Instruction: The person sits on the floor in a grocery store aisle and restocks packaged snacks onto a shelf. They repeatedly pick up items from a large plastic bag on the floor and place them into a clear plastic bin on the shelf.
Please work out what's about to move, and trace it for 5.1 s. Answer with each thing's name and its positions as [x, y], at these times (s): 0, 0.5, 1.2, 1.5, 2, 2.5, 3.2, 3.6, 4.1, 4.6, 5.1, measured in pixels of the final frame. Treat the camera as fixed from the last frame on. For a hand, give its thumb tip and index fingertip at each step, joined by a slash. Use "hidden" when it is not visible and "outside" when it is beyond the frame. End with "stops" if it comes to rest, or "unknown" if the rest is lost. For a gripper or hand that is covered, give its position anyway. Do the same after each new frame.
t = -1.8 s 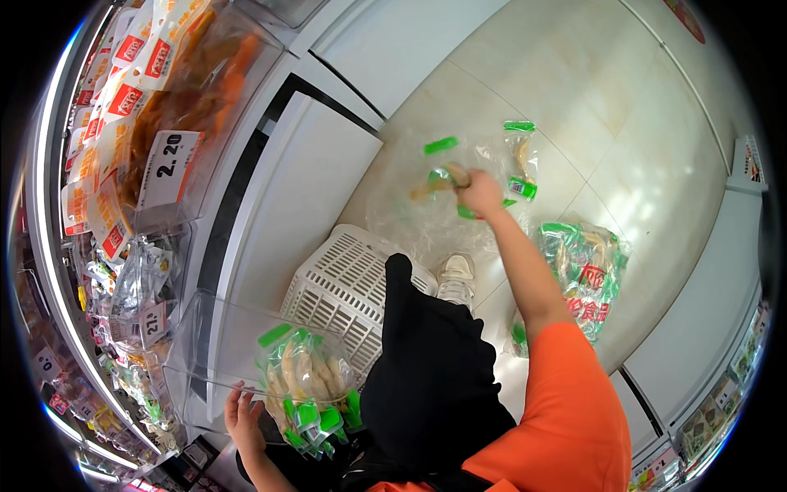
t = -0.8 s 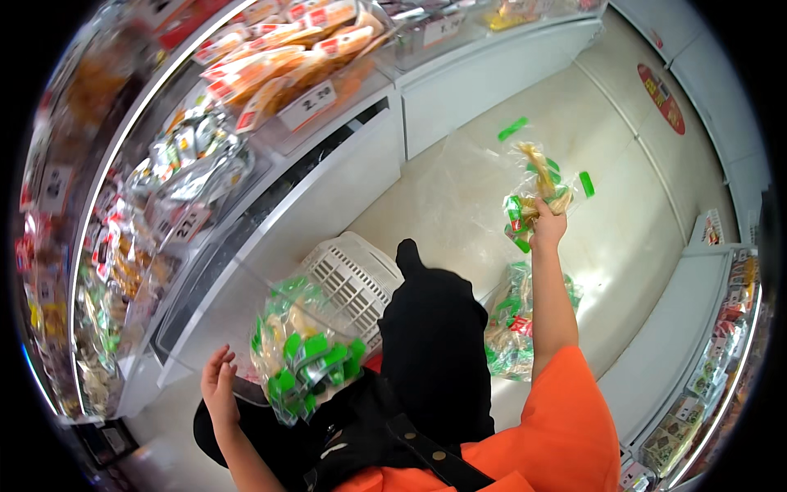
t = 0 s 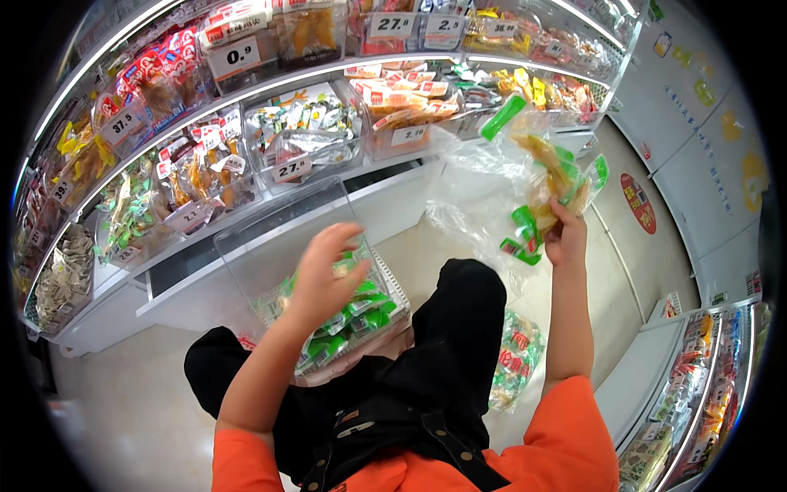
bunch of green-edged chicken feet packets: [551, 182] [593, 236] [586, 245] [456, 198] [272, 246] [248, 286] [274, 289] [268, 304] [283, 299] [232, 275] [272, 280]
empty clear plastic bag: [473, 197] [523, 241] [423, 223] stops
green-edged chicken feet packet: hidden hidden hidden hidden [323, 236] [361, 196] [324, 252] [313, 275] [327, 277] [331, 268] hidden
green-edged chicken feet packet: hidden hidden hidden [434, 157] [248, 259] [229, 244] [246, 298] [239, 311] [265, 297] [207, 256] [252, 256]
green-edged chicken feet packet: hidden hidden hidden hidden hidden hidden hidden hidden hidden [256, 299] [291, 306]
left hand: [361, 265]/[356, 225] [487, 243]/[480, 238] [466, 246]/[452, 226] [431, 233]/[450, 220] [260, 259]/[276, 249] [214, 281]/[247, 267] [286, 313]/[295, 276] [299, 337]/[300, 304] [273, 306]/[290, 276] [206, 257]/[221, 248] [271, 261]/[278, 256]
right hand: [552, 202]/[557, 192] [597, 256]/[603, 244] [590, 266]/[587, 257] [482, 221]/[472, 204] [313, 250]/[311, 234] [359, 207]/[356, 183] [315, 300]/[306, 303] [324, 300]/[321, 305] [339, 262]/[340, 257] [349, 254]/[345, 251] [360, 288]/[351, 265]

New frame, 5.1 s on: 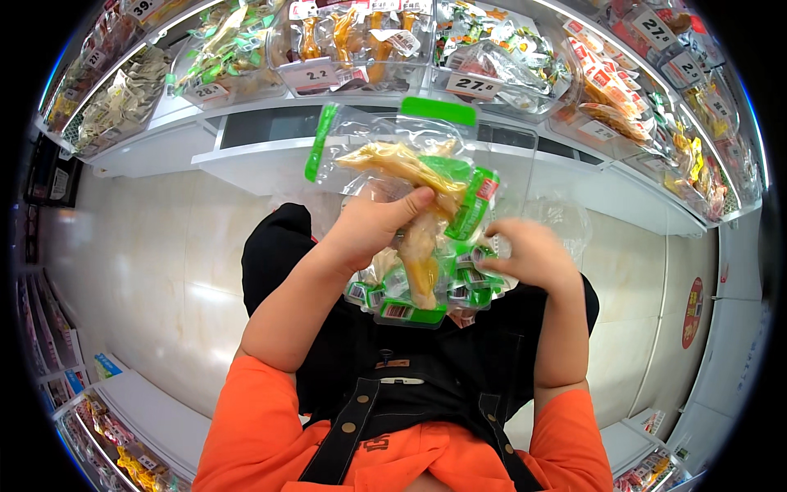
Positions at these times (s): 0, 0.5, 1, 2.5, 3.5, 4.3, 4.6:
bunch of green-edged chicken feet packets: [412, 209] [444, 245] [314, 142] [386, 153] [308, 128] [392, 157] [471, 159]
green-edged chicken feet packet: [400, 166] [445, 179] [488, 157] hidden hidden hidden hidden
green-edged chicken feet packet: [421, 252] [448, 281] [334, 152] [426, 185] [435, 208] [459, 224] [467, 229]
left hand: [431, 190]/[428, 181] [460, 228]/[457, 216] [288, 118]/[282, 111] [377, 140]/[380, 137] [300, 124]/[320, 115] [408, 180]/[417, 163] [438, 214]/[429, 187]
right hand: [490, 262]/[493, 232] [506, 196]/[530, 204] [527, 224]/[538, 227] [494, 216]/[490, 177] [476, 226]/[467, 216] [465, 246]/[458, 190] [517, 185]/[520, 168]

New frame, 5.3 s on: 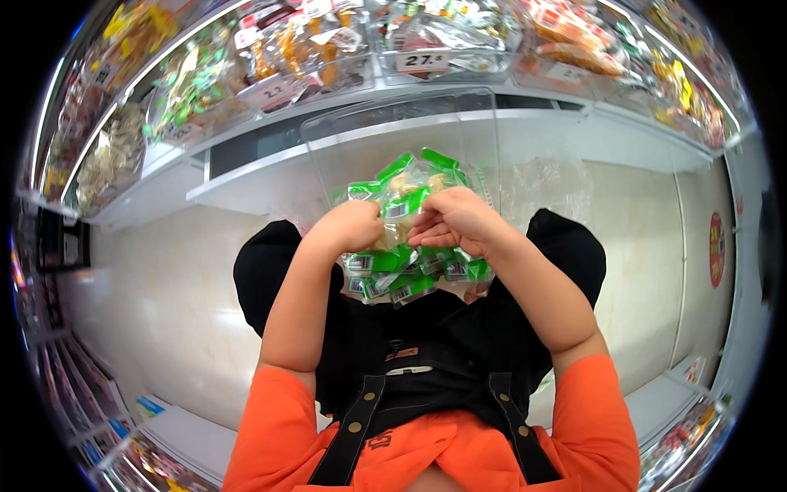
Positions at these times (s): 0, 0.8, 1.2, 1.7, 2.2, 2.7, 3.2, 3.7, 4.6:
large bag of snack packets with red lettering: hidden [568, 337] [568, 337] [555, 336] [598, 348] [641, 382] [627, 403] [583, 335] [579, 331]
left hand: [376, 221]/[374, 219] [397, 180]/[393, 172] [377, 151]/[371, 155] [352, 144]/[351, 142] [406, 234]/[422, 225] [591, 361]/[626, 324] [561, 368]/[573, 296] [536, 298]/[538, 282] [503, 267]/[518, 268]
right hand: [425, 204]/[417, 217] [585, 329]/[576, 331] [526, 346]/[550, 345] [497, 336]/[496, 334] [598, 359]/[599, 357] [677, 409]/[682, 402] unknown

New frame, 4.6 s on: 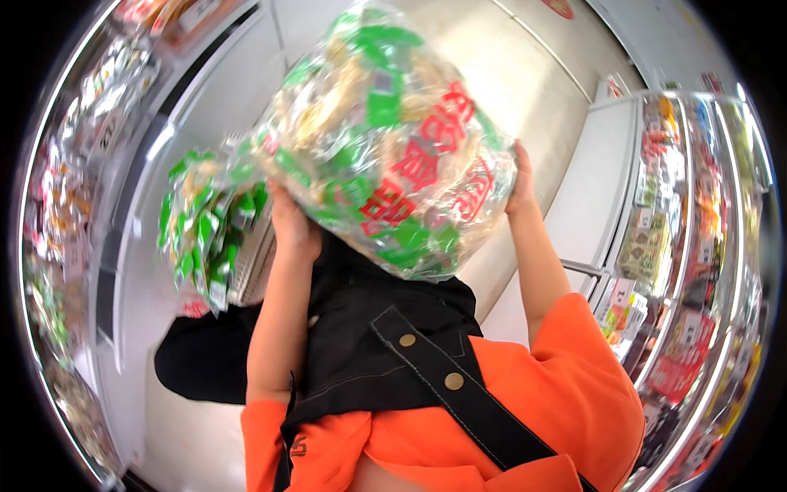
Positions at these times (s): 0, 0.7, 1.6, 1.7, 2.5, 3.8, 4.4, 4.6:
large bag of snack packets with red lettering: [387, 148] [511, 112] [456, 181] [454, 183] [467, 174] [421, 159] [408, 167] [404, 169]
left hand: [271, 178]/[298, 162] [333, 173]/[324, 130] [407, 210]/[391, 209] [405, 214]/[391, 213] [410, 195]/[411, 173] [396, 184]/[407, 176] [405, 220]/[397, 222] [403, 223]/[398, 225]
right hand: [514, 145]/[490, 143] [453, 243]/[484, 256] [379, 261]/[387, 258] [384, 260]/[391, 258] [416, 170]/[416, 185] [426, 205]/[423, 211] [410, 221]/[410, 185] [412, 211]/[411, 192]

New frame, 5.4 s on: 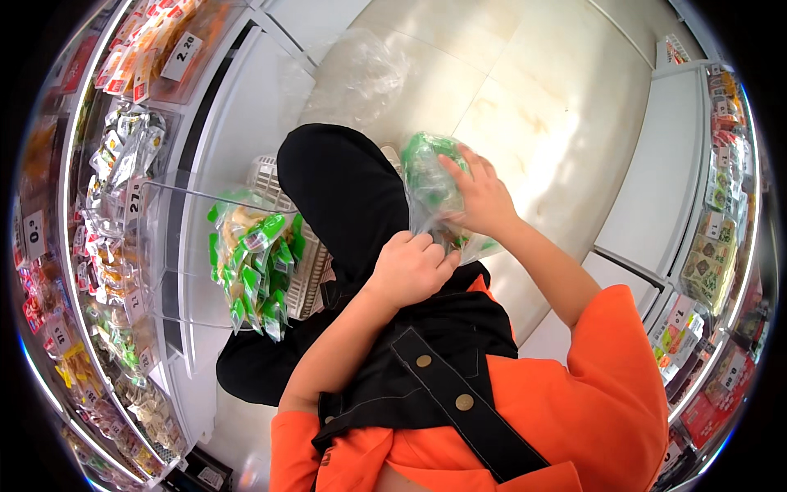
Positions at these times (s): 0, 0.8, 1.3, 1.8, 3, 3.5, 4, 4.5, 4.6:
large bag of snack packets with red lettering: [440, 197] [448, 185] [443, 179] [467, 207] [352, 282] stops
bunch of green-edged chicken feet packets: hidden hidden hidden [511, 171] [316, 369] [317, 386] [314, 356] [319, 358] [322, 358]
green-edged chicken feet packet: hidden hidden hidden hidden [252, 296] [278, 233] [328, 343] [362, 338] [366, 339]
left hand: [444, 264]/[451, 256] [457, 264]/[451, 264] [459, 249]/[454, 248] [465, 253]/[461, 253] [345, 397]/[346, 327] [310, 430]/[353, 349] [320, 387]/[343, 314] [335, 402]/[327, 335] [329, 396]/[330, 330]
right hand: [457, 188]/[457, 152] [441, 197]/[436, 163] [462, 199]/[455, 170] [496, 183]/[509, 152] [227, 317]/[231, 308] [251, 226]/[217, 189] [363, 417]/[361, 428] [391, 407]/[378, 429] [391, 407]/[381, 429]

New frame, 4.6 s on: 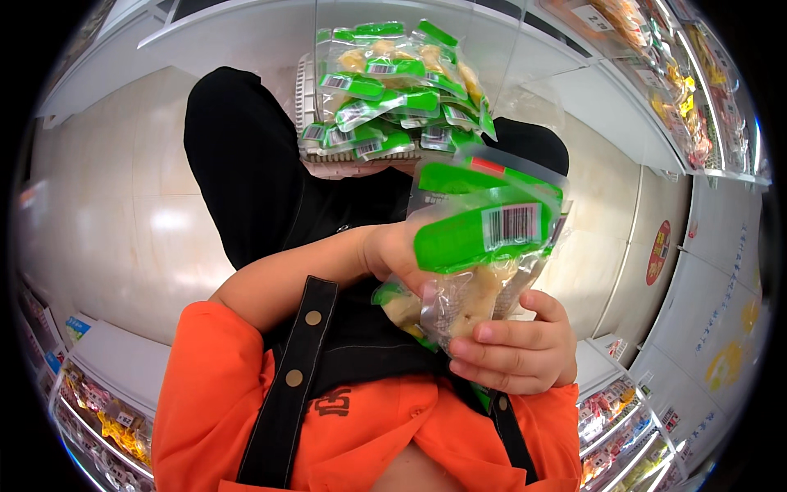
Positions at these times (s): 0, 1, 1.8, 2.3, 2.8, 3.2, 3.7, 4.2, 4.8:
bunch of green-edged chicken feet packets: [477, 256] [436, 312] [462, 252] [448, 235] [434, 228] [437, 224] [407, 211] [384, 216] [368, 215]
green-edged chicken feet packet: [477, 276] [422, 269] [456, 62] [455, 77] [449, 61] stops
green-edged chicken feet packet: hidden hidden hidden hidden [474, 243] [485, 235] [547, 221] [500, 247] [487, 247]
left hand: [431, 289]/[497, 247] [418, 313]/[498, 275] [407, 287]/[473, 265] [393, 270]/[460, 247] [387, 254]/[467, 229] [415, 254]/[465, 217] [373, 247]/[461, 220] [356, 252]/[449, 191] [316, 258]/[417, 192]
right hand: [484, 350]/[457, 365] [461, 320]/[432, 311] [475, 63]/[481, 64] [427, 55]/[431, 50] [557, 113]/[531, 76] [447, 296]/[535, 209] [571, 252]/[534, 189] [521, 220]/[543, 218] [506, 212]/[532, 195]

